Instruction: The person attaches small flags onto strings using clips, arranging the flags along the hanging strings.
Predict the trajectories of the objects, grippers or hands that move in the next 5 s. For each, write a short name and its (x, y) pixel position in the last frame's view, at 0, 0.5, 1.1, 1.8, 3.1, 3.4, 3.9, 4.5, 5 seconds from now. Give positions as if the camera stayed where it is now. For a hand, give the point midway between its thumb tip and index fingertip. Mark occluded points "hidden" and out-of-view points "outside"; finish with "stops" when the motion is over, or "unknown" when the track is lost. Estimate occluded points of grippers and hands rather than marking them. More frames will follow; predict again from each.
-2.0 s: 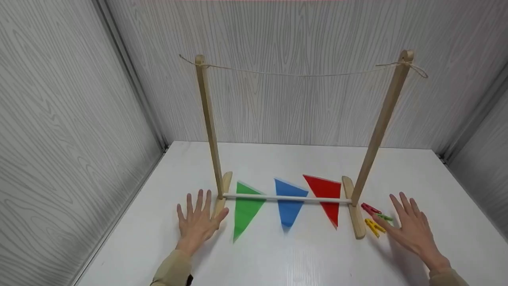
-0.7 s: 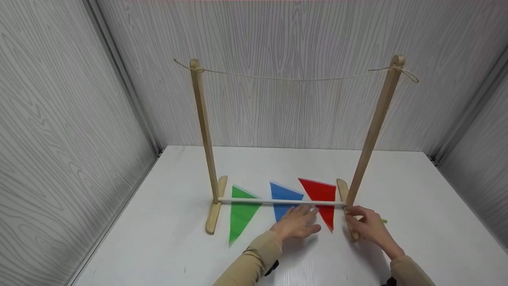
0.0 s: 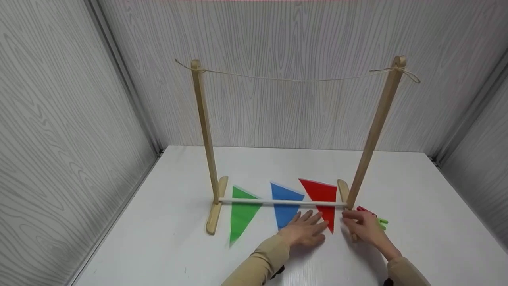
red triangular flag: (322, 197) (323, 200) (321, 211) (320, 218) (318, 228) (319, 229) (336, 228) (332, 222) (330, 222)
left hand: (323, 226) (322, 230) (313, 227) (309, 228) (305, 227) (305, 225) (305, 216) (307, 204) (309, 202)
right hand: (338, 213) (338, 213) (332, 216) (332, 216) (331, 219) (331, 218) (337, 207) (333, 201) (328, 203)

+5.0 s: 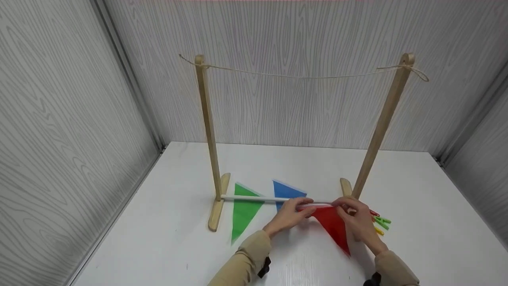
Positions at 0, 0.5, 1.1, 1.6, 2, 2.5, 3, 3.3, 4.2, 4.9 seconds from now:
red triangular flag: (333, 221) (331, 220) (330, 219) (326, 221) (324, 221) (323, 221) (323, 222) (324, 222) (323, 221) (321, 211)
green clothespin: (383, 221) (383, 221) (383, 221) (383, 221) (383, 221) (383, 221) (383, 221) (383, 221) (383, 221) (393, 206)
left hand: (311, 201) (312, 203) (309, 202) (306, 202) (304, 202) (304, 203) (303, 204) (304, 205) (303, 204) (303, 195)
right hand: (330, 201) (330, 201) (331, 199) (351, 197) (379, 201) (383, 212) (382, 218) (382, 218) (381, 218) (392, 199)

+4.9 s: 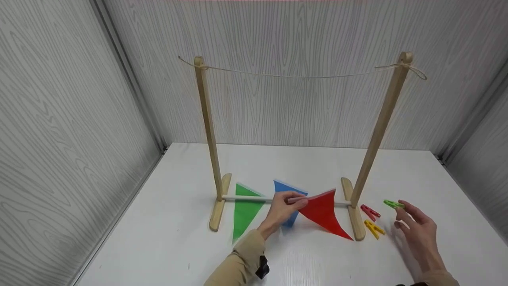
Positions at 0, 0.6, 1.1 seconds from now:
red triangular flag: (321, 211) (321, 197) (316, 181)
green clothespin: (394, 205) (393, 179) (398, 148)
left hand: (303, 194) (304, 179) (302, 158)
right hand: (393, 198) (396, 173) (404, 143)

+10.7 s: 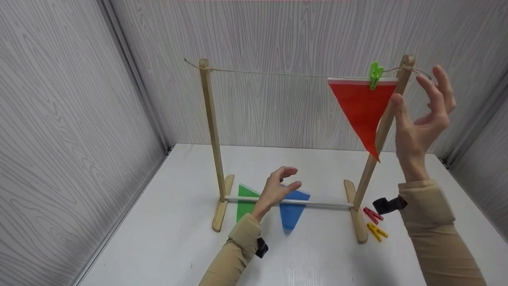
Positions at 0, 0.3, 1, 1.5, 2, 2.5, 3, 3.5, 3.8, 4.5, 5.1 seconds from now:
blue triangular flag: (293, 207) (293, 207) (293, 207) (293, 205) (295, 207) (295, 213) (295, 214) (294, 218) (294, 219) (297, 225) (313, 232)
left hand: (296, 173) (289, 196) (286, 216) (285, 216) (281, 217) (280, 224) (279, 226) (279, 227) (280, 225) (282, 219) (285, 210)
right hand: (401, 83) (377, 137) (315, 193) (308, 202) (309, 204) (309, 205) (311, 206) (309, 208) (309, 208) (311, 206) (315, 203)

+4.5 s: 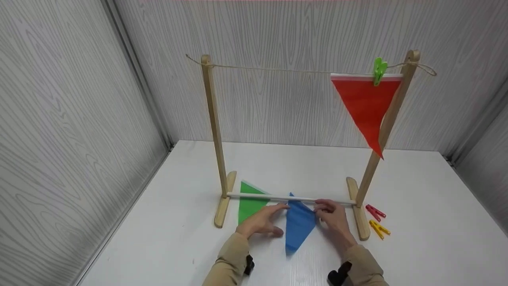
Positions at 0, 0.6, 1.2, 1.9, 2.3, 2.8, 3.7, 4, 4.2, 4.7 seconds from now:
blue triangular flag: (298, 222) (314, 229) (313, 226) (310, 226) (308, 224) (305, 222) (307, 219) (307, 217) (306, 217) (302, 210)
left hand: (283, 216) (287, 207) (283, 203) (284, 207) (282, 206) (279, 203) (280, 200) (279, 200) (280, 199) (276, 195)
right hand: (313, 203) (317, 200) (316, 197) (315, 198) (314, 198) (311, 195) (311, 192) (312, 191) (311, 190) (320, 190)

